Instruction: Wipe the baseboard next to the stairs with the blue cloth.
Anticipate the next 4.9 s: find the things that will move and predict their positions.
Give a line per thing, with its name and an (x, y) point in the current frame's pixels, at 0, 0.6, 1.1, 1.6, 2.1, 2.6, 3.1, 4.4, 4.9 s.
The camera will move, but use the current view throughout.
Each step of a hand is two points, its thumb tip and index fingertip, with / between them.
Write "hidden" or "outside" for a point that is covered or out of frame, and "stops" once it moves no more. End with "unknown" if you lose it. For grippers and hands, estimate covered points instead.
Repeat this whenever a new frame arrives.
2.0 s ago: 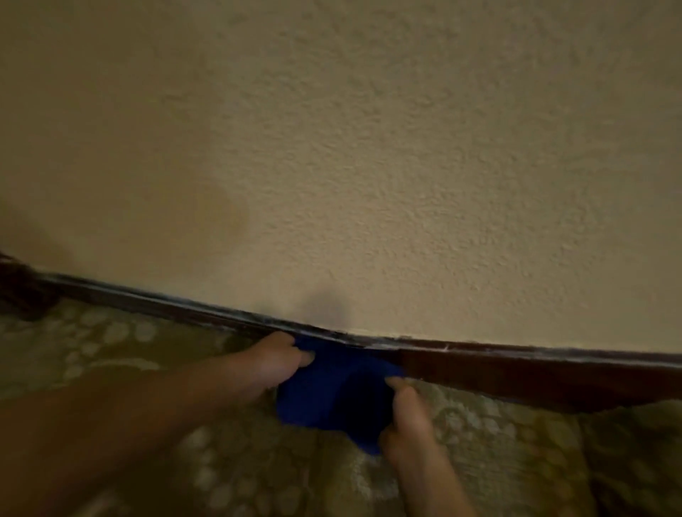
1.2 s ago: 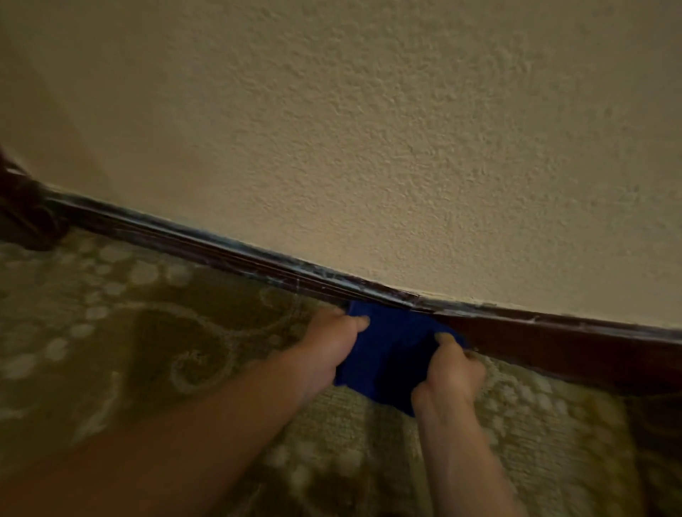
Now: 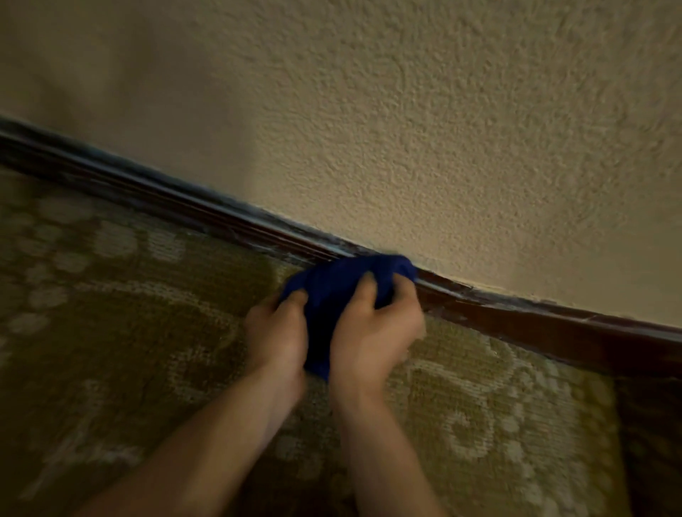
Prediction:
blue cloth: (337, 297) (322, 300) (282, 284) (117, 227) (142, 238) (288, 279) (390, 309) (122, 206) (383, 311)
left hand: (305, 294)/(312, 282) (285, 265)/(289, 258) (242, 250)/(238, 239) (3, 162)/(5, 158) (99, 177)/(83, 149) (251, 236)/(242, 217) (376, 278)/(369, 262) (52, 181)/(43, 173) (331, 277)/(327, 275)
right hand: (377, 272)/(369, 279) (373, 275)/(372, 279) (334, 254)/(336, 261) (156, 210)/(186, 219) (156, 245)/(166, 237) (311, 264)/(325, 268) (421, 298)/(426, 302) (179, 200)/(188, 197) (411, 293)/(409, 288)

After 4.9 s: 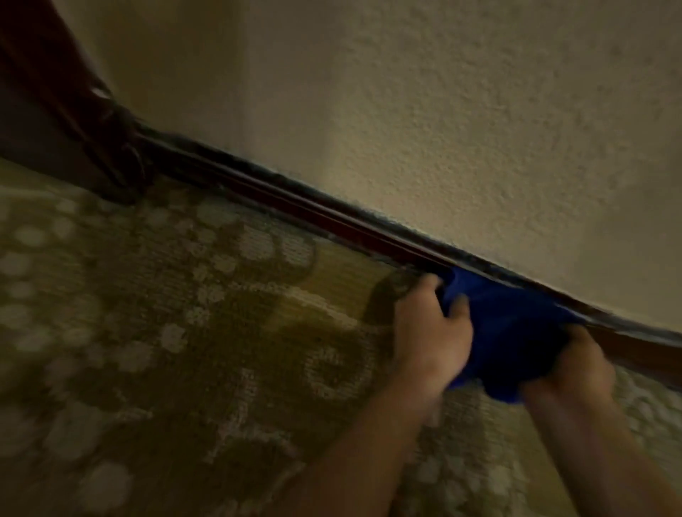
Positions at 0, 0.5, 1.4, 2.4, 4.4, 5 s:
blue cloth: (509, 330) (231, 218) (456, 325) (76, 194) outside outside
left hand: (460, 293)/(450, 288) (185, 173)/(176, 178) (406, 267)/(414, 274) (45, 196)/(56, 175) outside outside
right hand: (541, 315)/(529, 306) (265, 223)/(269, 215) (489, 300)/(468, 297) (98, 119)/(68, 100) (60, 107)/(87, 116) outside/(44, 161)

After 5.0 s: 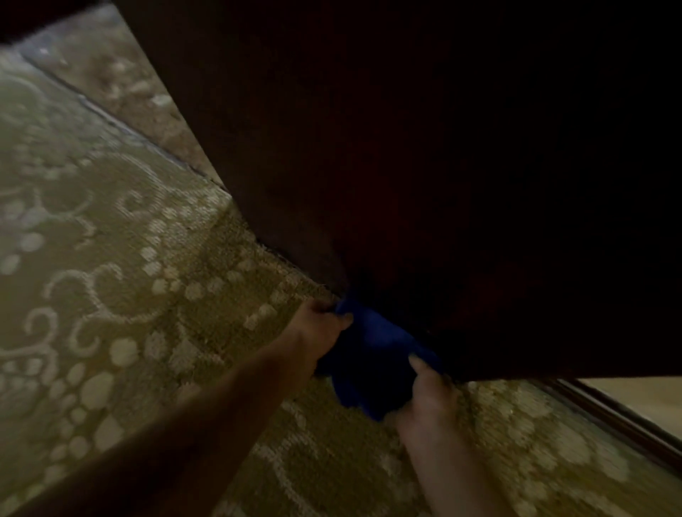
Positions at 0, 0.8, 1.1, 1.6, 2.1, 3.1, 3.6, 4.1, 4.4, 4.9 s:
blue cloth: (375, 357) (357, 306) (324, 311) (284, 263) (245, 222) (211, 209) (241, 243) (241, 244) (225, 228) (192, 169)
left hand: (354, 313)/(349, 309) (300, 237)/(305, 238) (298, 259)/(301, 268) (241, 199)/(252, 206) (196, 175)/(211, 178) (191, 162)/(208, 155) (223, 204)/(234, 208) (216, 199)/(229, 203) (200, 192)/(207, 196) (156, 116)/(156, 127)
right hand: (402, 346)/(414, 342) (365, 286)/(395, 295) (337, 309)/(357, 314) (304, 255)/(324, 254) (255, 210)/(278, 210) unknown

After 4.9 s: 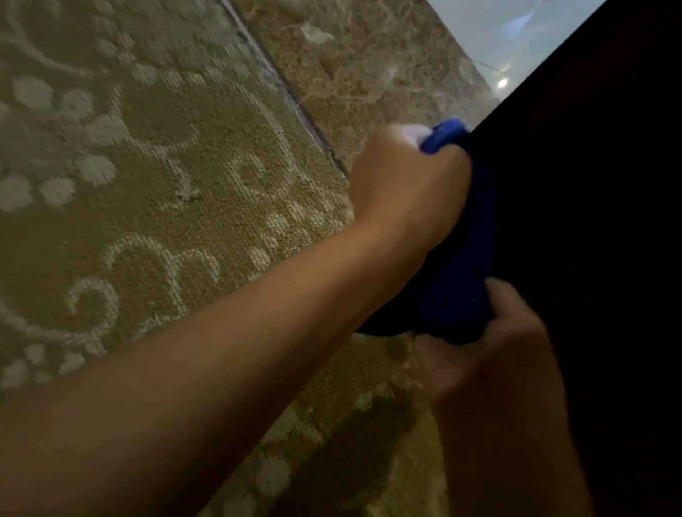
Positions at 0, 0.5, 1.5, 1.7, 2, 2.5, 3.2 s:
blue cloth: (456, 256) (430, 270) (468, 439) outside outside outside outside
left hand: (446, 158)/(449, 181) (426, 186)/(423, 205) (448, 365)/(449, 352) (539, 427)/(536, 428) outside outside outside
right hand: (471, 273)/(464, 247) (438, 278)/(434, 255) (509, 450)/(510, 431) outside/(614, 516) outside outside outside

